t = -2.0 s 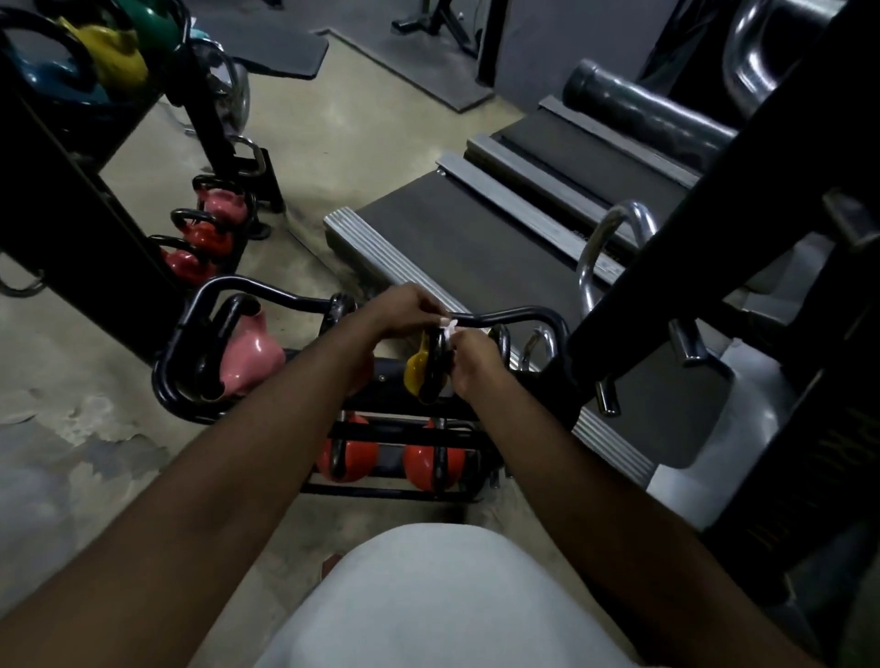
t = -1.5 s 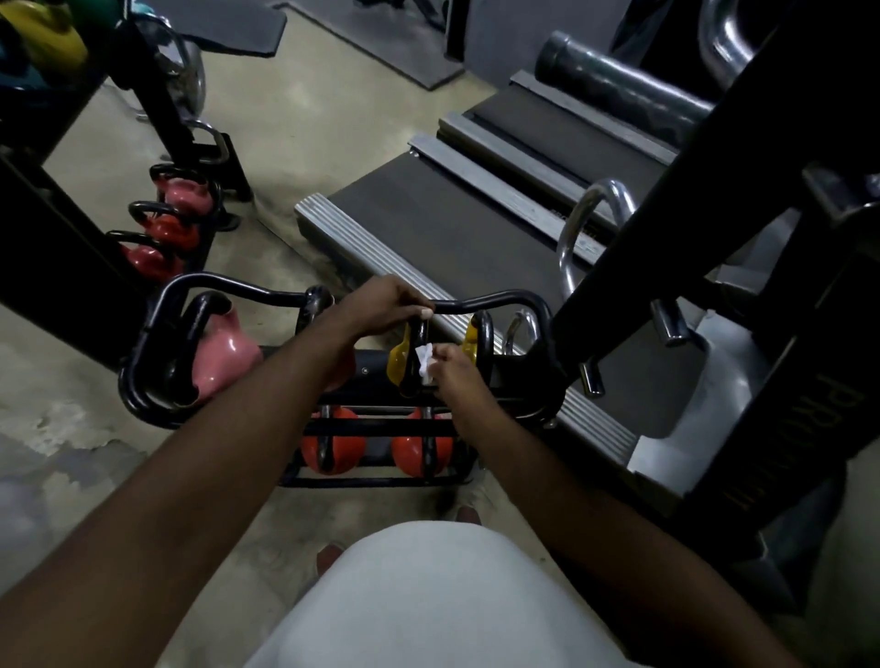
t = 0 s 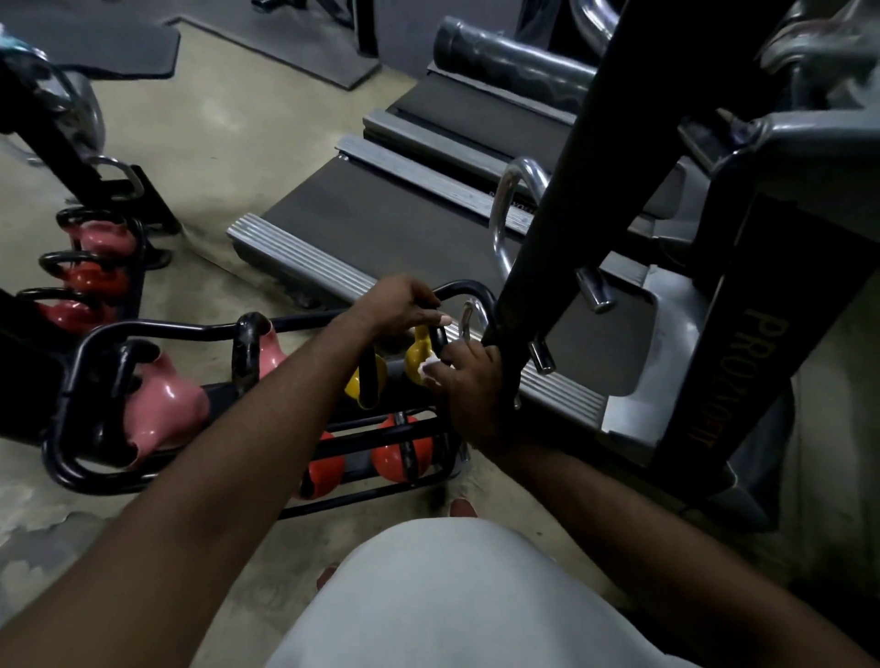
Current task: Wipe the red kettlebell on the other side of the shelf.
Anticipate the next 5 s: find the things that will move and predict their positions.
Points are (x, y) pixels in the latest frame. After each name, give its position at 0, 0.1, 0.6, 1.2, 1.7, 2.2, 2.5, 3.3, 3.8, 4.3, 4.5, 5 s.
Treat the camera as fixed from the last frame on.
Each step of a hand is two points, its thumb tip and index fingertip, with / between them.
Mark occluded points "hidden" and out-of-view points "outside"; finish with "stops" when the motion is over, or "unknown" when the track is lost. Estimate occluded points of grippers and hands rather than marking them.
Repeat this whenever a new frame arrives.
crumpled white wipe: (429, 368) (428, 380) (449, 376) (431, 363) (441, 361) (449, 358) (452, 361) (432, 367) (453, 357) (436, 324) (433, 346) (440, 320)
left hand: (449, 320)/(438, 308) (448, 321)/(436, 310) (441, 320)/(430, 309) (447, 320)/(436, 308) (443, 319)/(429, 311) (441, 319)/(430, 308) (446, 324)/(436, 310) (448, 326)/(441, 314) (428, 309)/(427, 297) (426, 442)/(448, 397) (432, 442)/(446, 405) (443, 420)/(450, 389)
right hand: (429, 366)/(433, 370) (426, 390)/(428, 390) (457, 370)/(450, 362) (436, 368)/(435, 365) (424, 372)/(432, 366) (458, 359)/(451, 347) (453, 366)/(438, 350) (430, 377)/(431, 379) (458, 360)/(455, 354) (442, 327)/(432, 321) (432, 346)/(426, 336) (445, 320)/(438, 319)

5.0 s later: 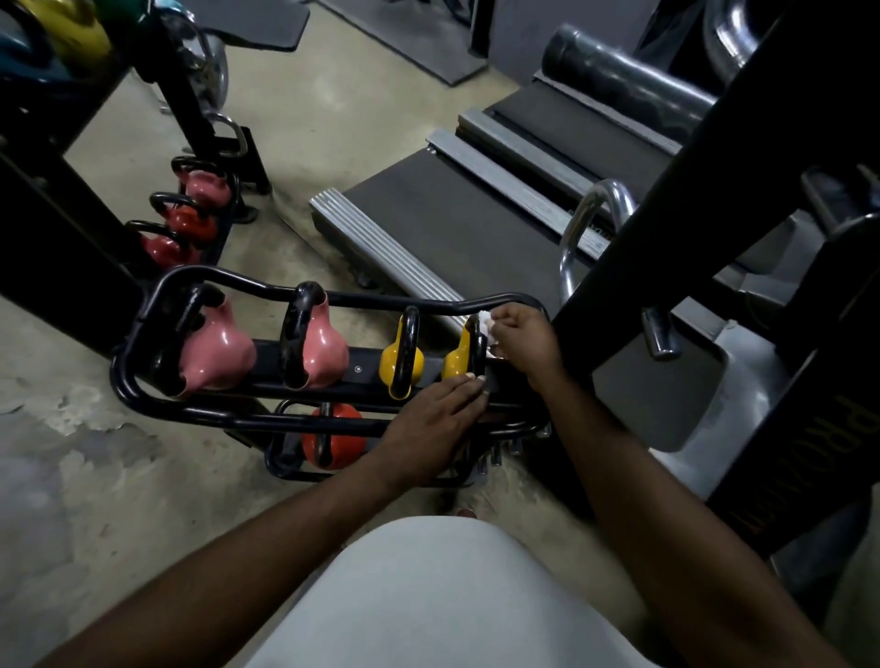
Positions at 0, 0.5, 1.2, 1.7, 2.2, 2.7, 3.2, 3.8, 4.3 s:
crumpled white wipe: (487, 326) (467, 324) (476, 322) (482, 321) (492, 328) (486, 331) (489, 341) (491, 348) (490, 362)
left hand: (466, 427)/(480, 398) (457, 396)/(473, 389) (472, 393)/(483, 382) (460, 396)/(475, 386) (460, 398)/(483, 383) (460, 402)/(477, 387) (456, 399)/(476, 385) (465, 353)/(476, 327) (485, 322)/(477, 313)
right hand: (492, 328)/(485, 326) (467, 312)/(467, 316) (460, 324)/(462, 314) (487, 319)/(486, 324) (491, 340)/(477, 330) (481, 343)/(466, 332) (491, 356)/(479, 355) (499, 357)/(489, 346) (489, 366)/(471, 360)

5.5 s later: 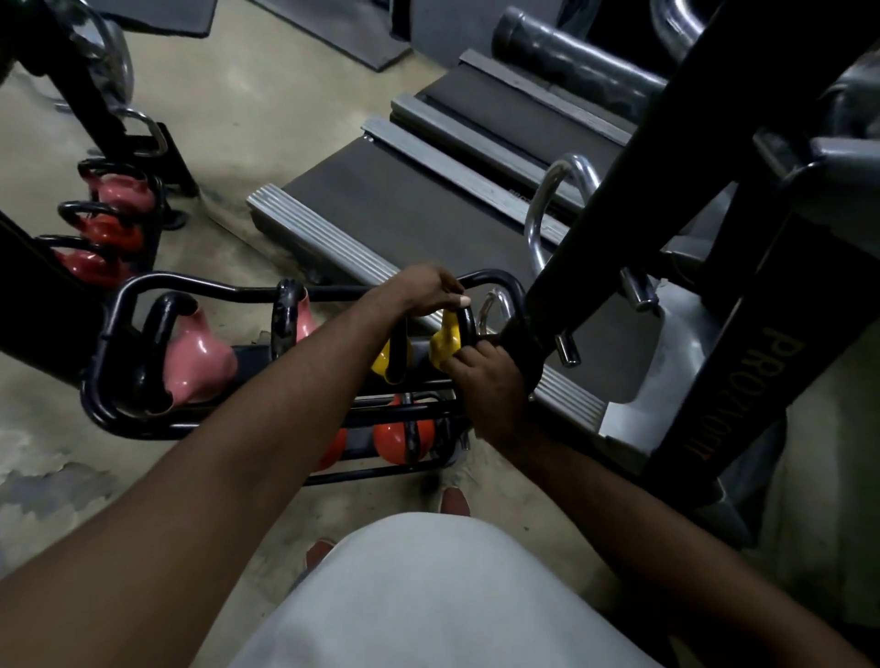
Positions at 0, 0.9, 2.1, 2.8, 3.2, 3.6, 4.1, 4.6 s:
crumpled white wipe: hidden (389, 477) (303, 450) (291, 451) (291, 455) (291, 467) (301, 463) (313, 452)
left hand: (468, 298)/(460, 292) (339, 452)/(348, 435) (298, 422)/(301, 403) (301, 429)/(303, 408) (295, 425)/(302, 412) (300, 426)/(308, 413) stops
right hand: (451, 367)/(447, 357) (398, 476)/(389, 463) (312, 447)/(304, 439) (297, 462)/(295, 448) (298, 463)/(292, 452) (297, 473)/(295, 462) (307, 472)/(307, 462) (313, 453)/(304, 455)

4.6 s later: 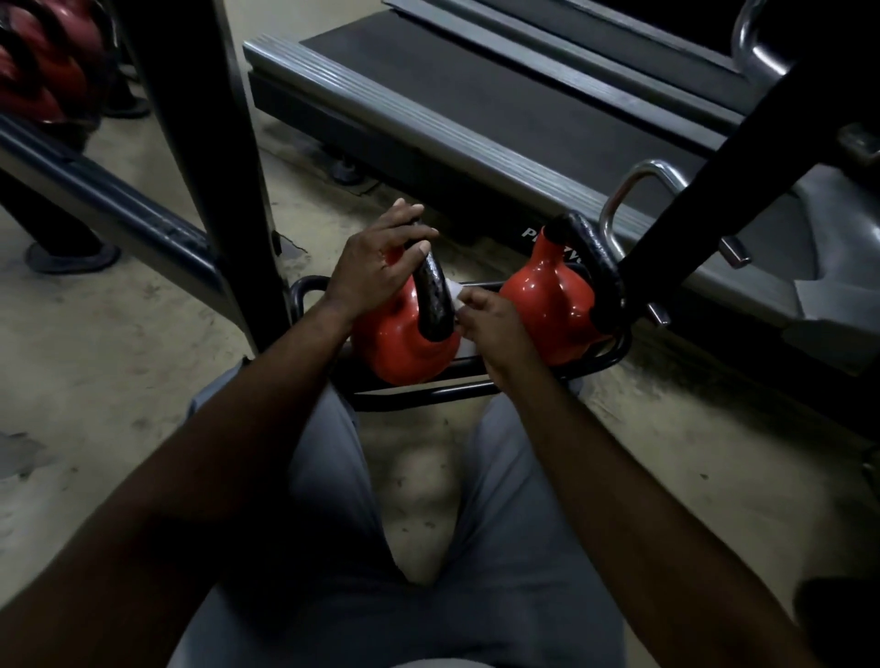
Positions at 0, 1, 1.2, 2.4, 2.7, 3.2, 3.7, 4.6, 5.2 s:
crumpled white wipe: (455, 295) (428, 261) (425, 288) (453, 278) (444, 261) (414, 237) (412, 228) (410, 213) (396, 234)
left hand: (423, 247)/(432, 234) (427, 220)/(435, 215) (423, 222)/(432, 220) (401, 222)/(412, 205) (414, 253)/(419, 228) (446, 324)/(448, 286) (446, 325)/(448, 291) (447, 314)/(446, 272) (451, 305)/(447, 272)
right hand: (451, 302)/(440, 300) (437, 261)/(427, 252) (435, 278)/(426, 267) (449, 273)/(448, 295) (448, 275)/(443, 267) (423, 230)/(411, 228) (399, 251)/(398, 255) (418, 215)/(410, 216) (386, 216)/(395, 215)

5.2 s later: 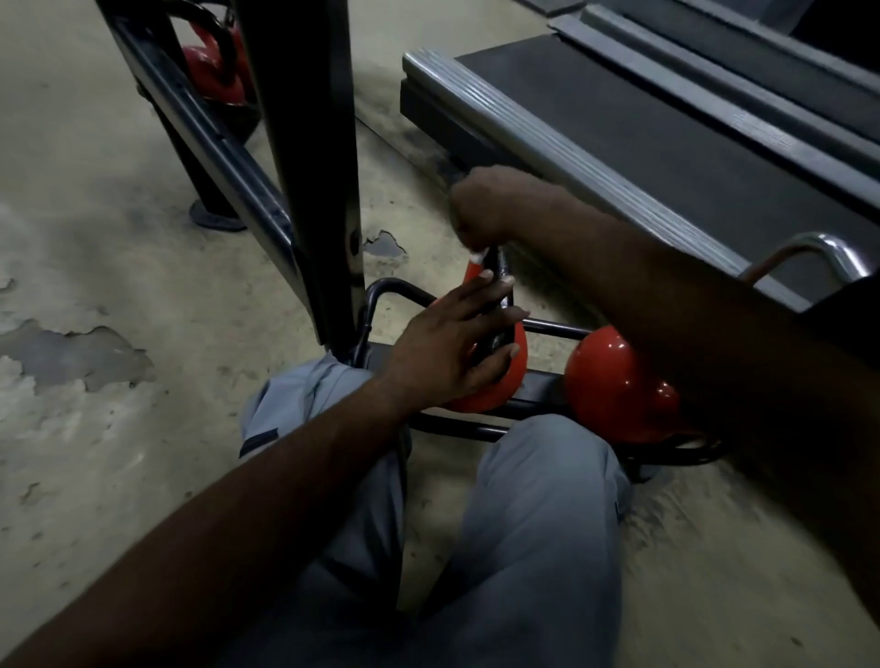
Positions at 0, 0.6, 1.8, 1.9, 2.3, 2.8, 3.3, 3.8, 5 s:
crumpled white wipe: (477, 256) (469, 253) (495, 271) (501, 278) (479, 241) (493, 247) (508, 255) (482, 265) (479, 295)
left hand: (510, 345)/(517, 309) (511, 347)/(517, 308) (486, 386)/(506, 348) (481, 401)/(502, 359) (476, 409)/(503, 355) (470, 412)/(501, 360) (467, 409)/(503, 358) (469, 406)/(503, 356) (462, 408)/(500, 355)
right hand: (471, 235)/(480, 236) (464, 241)/(477, 244) (511, 273)/(488, 276) (514, 278)/(492, 281) (491, 234)/(498, 233) (459, 287)/(462, 265) (509, 253)/(525, 253) (470, 276)/(474, 257) (498, 301)/(476, 295)

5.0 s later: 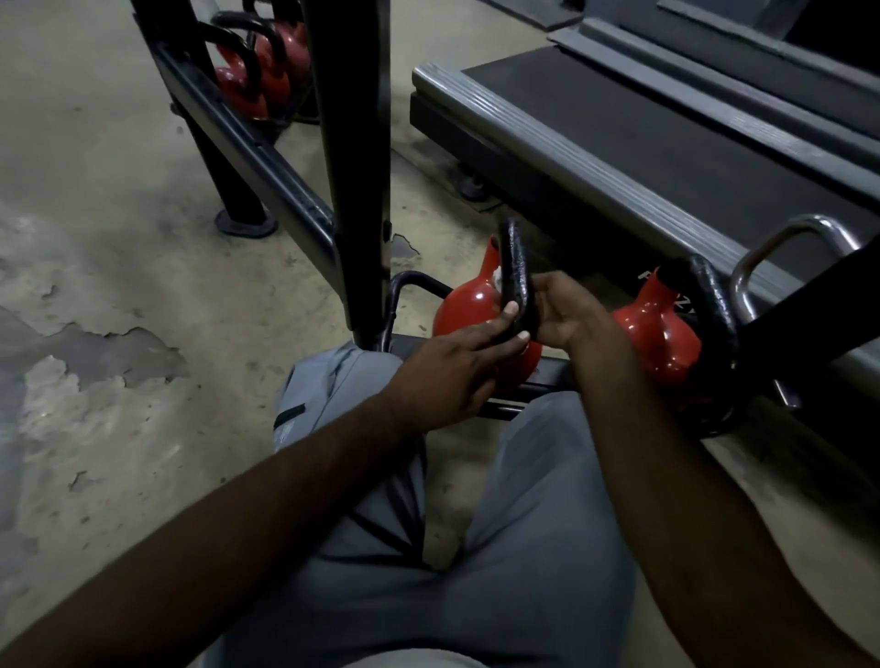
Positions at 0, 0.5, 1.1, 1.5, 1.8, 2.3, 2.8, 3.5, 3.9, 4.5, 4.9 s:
crumpled white wipe: (498, 278) (534, 276) (516, 292) (476, 305) (473, 320) (516, 314) (518, 345) (538, 303) (598, 339) (727, 331) (731, 346)
left hand: (488, 377)/(521, 327) (482, 285)/(492, 256) (525, 252)/(535, 242) (523, 251)/(535, 243) (522, 250)/(532, 243) (523, 250)/(533, 243) (523, 250)/(533, 242) (523, 247)/(532, 238) (586, 236)/(591, 224) (730, 262)/(723, 242) (728, 309)/(721, 275)
right hand: (515, 284)/(495, 278) (530, 293)/(527, 290) (530, 296)/(527, 293) (477, 341)/(484, 321) (478, 353)/(477, 317) (524, 328)/(520, 307) (523, 343)/(525, 341) (525, 314)/(514, 304) (605, 343)/(602, 336) (738, 332)/(737, 329) (736, 350)/(732, 345)

